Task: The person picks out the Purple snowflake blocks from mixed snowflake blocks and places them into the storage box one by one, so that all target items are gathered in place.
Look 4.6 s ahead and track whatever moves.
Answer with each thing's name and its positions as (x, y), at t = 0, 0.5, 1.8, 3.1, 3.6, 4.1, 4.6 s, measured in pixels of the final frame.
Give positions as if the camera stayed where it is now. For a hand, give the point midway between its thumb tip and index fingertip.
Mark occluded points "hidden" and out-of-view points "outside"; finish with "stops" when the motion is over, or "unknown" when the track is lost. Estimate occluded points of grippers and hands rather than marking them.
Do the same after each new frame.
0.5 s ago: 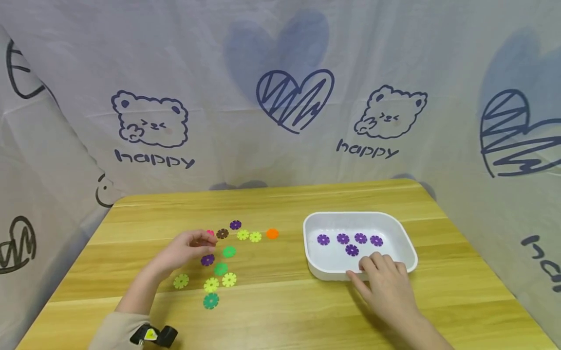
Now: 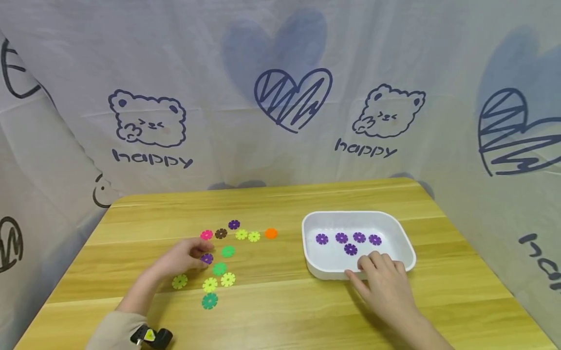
purple snowflake block: (207, 259) (206, 259) (279, 217) (338, 247) stops
left hand: (213, 254) (211, 257) (276, 213) (332, 222) (307, 223) (259, 229) (213, 224)

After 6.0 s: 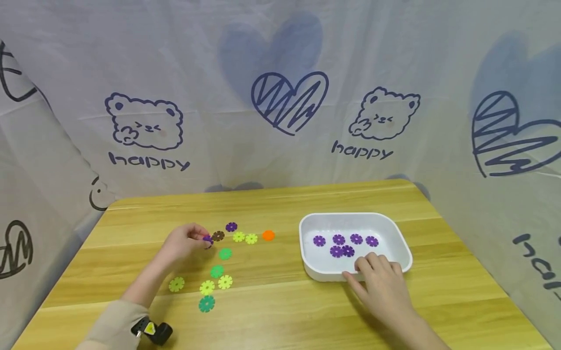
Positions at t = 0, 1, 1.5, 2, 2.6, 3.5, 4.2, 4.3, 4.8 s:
purple snowflake block: (208, 240) (299, 224) (318, 233) (328, 262) stops
left hand: (211, 237) (295, 222) (316, 230) (307, 228) (262, 220) (237, 220) (236, 224) (236, 223) (241, 218)

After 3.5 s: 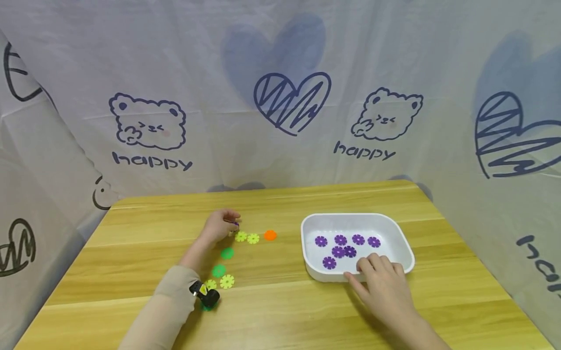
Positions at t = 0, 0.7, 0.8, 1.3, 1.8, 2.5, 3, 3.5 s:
purple snowflake block: (234, 227) (236, 224) (236, 225) (243, 222) (269, 216) (327, 226) (348, 244) (354, 265)
left hand: (239, 220) (238, 223) (238, 222) (243, 218) (267, 214) (323, 220) (343, 239) (340, 239)

